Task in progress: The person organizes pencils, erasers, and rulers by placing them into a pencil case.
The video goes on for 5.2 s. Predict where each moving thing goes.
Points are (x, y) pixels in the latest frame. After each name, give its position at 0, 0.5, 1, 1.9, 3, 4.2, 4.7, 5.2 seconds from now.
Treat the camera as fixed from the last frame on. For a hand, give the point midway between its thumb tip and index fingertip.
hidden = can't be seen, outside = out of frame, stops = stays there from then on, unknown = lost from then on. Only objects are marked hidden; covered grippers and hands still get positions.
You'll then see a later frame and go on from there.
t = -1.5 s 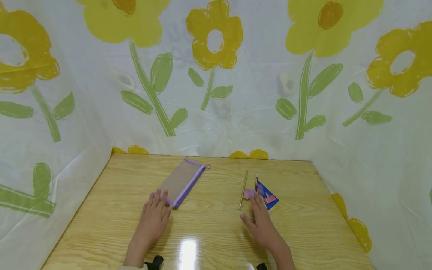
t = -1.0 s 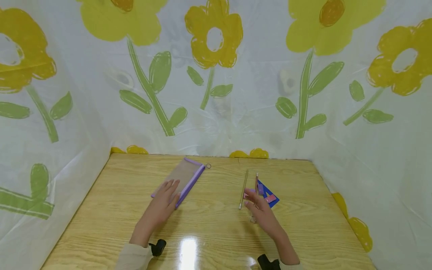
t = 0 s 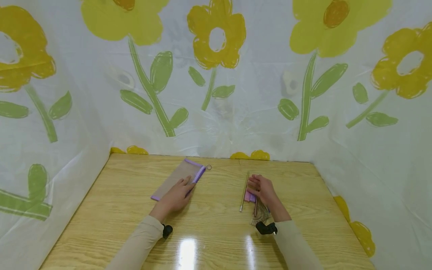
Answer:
purple-trimmed mesh pencil case: (180, 181) (179, 182) (180, 181) (188, 183) stops
yellow pencil: (244, 191) (244, 191) (242, 191) (237, 190) (237, 191) (232, 191) (227, 181) (221, 176)
left hand: (191, 189) (192, 189) (191, 188) (187, 180) (182, 175) (179, 174) stops
right hand: (254, 176) (252, 175) (248, 175) (239, 177) (236, 184) (231, 183) (226, 176) (222, 170)

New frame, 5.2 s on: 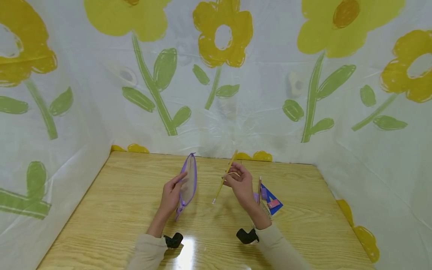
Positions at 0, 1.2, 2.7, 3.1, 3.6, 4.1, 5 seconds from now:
yellow pencil: (225, 177) (212, 172) (202, 181) (197, 188) (195, 189) (195, 191) hidden
right hand: (225, 171) (211, 170) (201, 176) (197, 176) (199, 175) (195, 172) (208, 178)

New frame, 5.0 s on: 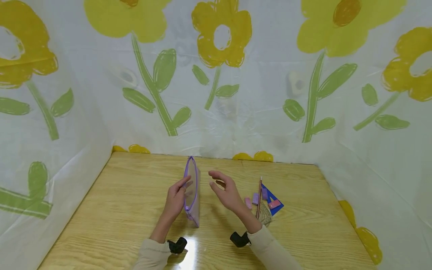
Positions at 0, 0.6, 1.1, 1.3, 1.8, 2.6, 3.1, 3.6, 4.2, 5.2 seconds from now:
pink eraser: (248, 203) (248, 203) (248, 203) (248, 203) (248, 203) (248, 203) (248, 202) (247, 202) (245, 199) (237, 193)
left hand: (185, 182) (190, 180) (194, 183) (194, 182) (194, 180) (192, 180) stops
right hand: (208, 178) (228, 188) (239, 192) (240, 191) (244, 195) (247, 201) (247, 204) (246, 204) (243, 201) (235, 196)

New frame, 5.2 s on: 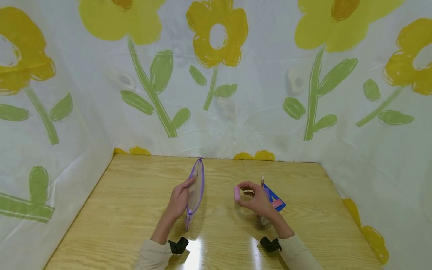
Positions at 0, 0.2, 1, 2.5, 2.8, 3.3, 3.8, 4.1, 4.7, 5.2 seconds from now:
pink eraser: (237, 194) (234, 194) (226, 191) (213, 177) (209, 175) (206, 174) (206, 174) (200, 184) stops
right hand: (236, 196) (234, 195) (224, 193) (210, 180) (207, 177) (204, 176) (204, 175) (204, 174) (212, 176) (234, 187)

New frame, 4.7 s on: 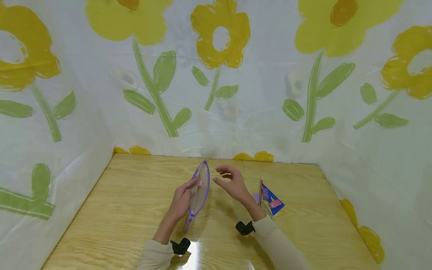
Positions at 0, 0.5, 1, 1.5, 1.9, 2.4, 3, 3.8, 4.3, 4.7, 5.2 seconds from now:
right hand: (213, 175) (234, 186) (246, 194) (257, 196) (259, 198) (258, 195) (255, 197) (256, 202) (257, 204) (254, 203) (253, 201)

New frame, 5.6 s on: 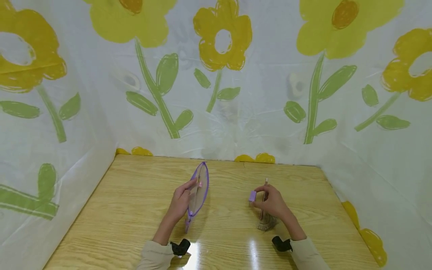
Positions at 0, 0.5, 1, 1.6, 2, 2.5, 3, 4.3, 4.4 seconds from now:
purple eraser: (252, 197) (249, 195) (246, 194) (241, 189) (233, 191) (224, 188) (216, 184) (204, 187) (200, 194)
right hand: (252, 199) (248, 198) (245, 197) (241, 192) (232, 192) (223, 191) (215, 186) (200, 189) (200, 189)

